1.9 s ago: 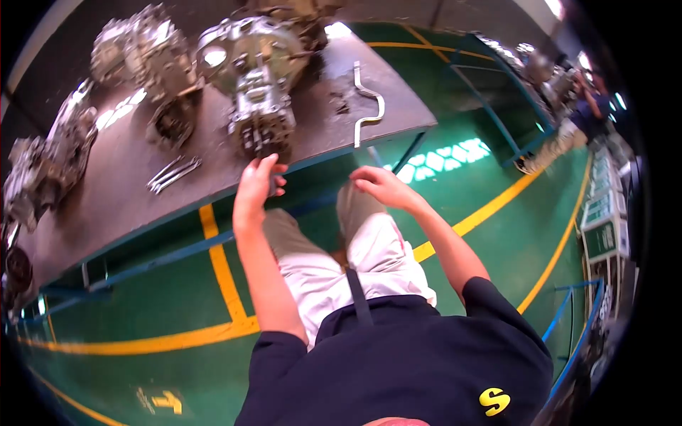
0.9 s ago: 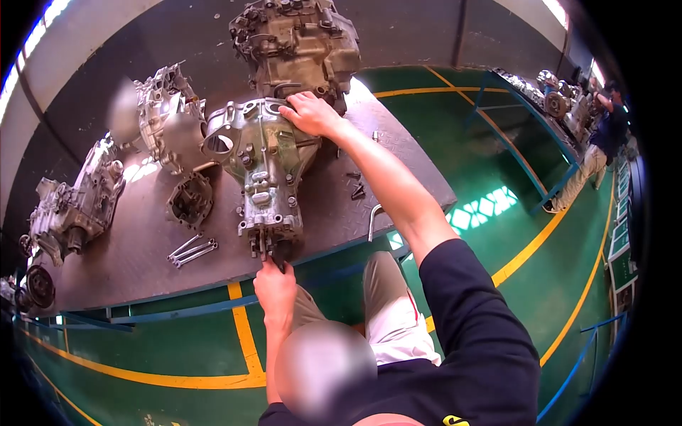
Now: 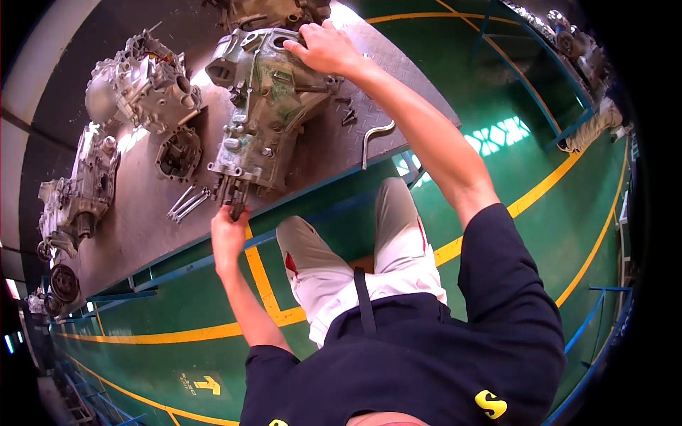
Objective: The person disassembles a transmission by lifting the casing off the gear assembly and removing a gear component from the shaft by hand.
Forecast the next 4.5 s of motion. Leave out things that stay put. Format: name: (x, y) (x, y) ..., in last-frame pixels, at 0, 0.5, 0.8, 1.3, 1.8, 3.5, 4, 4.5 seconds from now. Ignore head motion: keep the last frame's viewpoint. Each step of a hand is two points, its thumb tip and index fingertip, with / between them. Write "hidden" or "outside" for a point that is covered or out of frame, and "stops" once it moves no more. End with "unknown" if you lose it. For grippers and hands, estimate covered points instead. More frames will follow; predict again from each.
green-stained metal transmission with protruding shaft: (263, 106) (266, 127) (258, 114) (263, 112) (267, 111) hidden hidden hidden
left hand: (244, 210)/(242, 209) (207, 194)/(194, 197) (200, 191)/(189, 197) (205, 193)/(199, 202) (204, 200)/(199, 205) unknown
right hand: (285, 45)/(306, 35) (310, 84)/(331, 72) (318, 85)/(326, 68) (308, 156)/(312, 147) (294, 158)/(299, 149) unknown

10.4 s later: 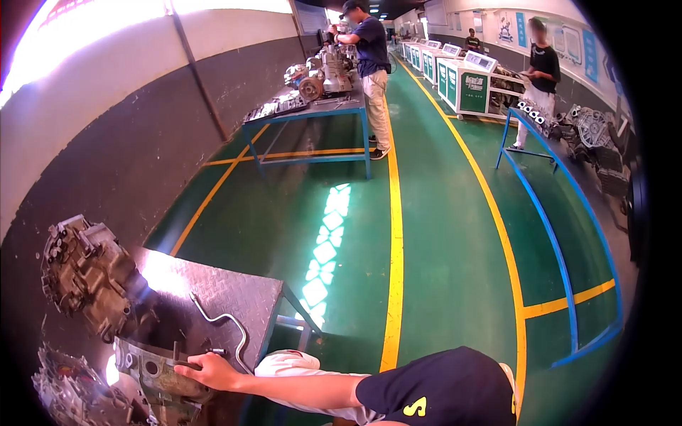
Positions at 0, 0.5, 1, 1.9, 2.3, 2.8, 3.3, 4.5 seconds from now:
green-stained metal transmission with protruding shaft: hidden hidden hidden (173, 400) (172, 403) (172, 403) (167, 409) (170, 416)

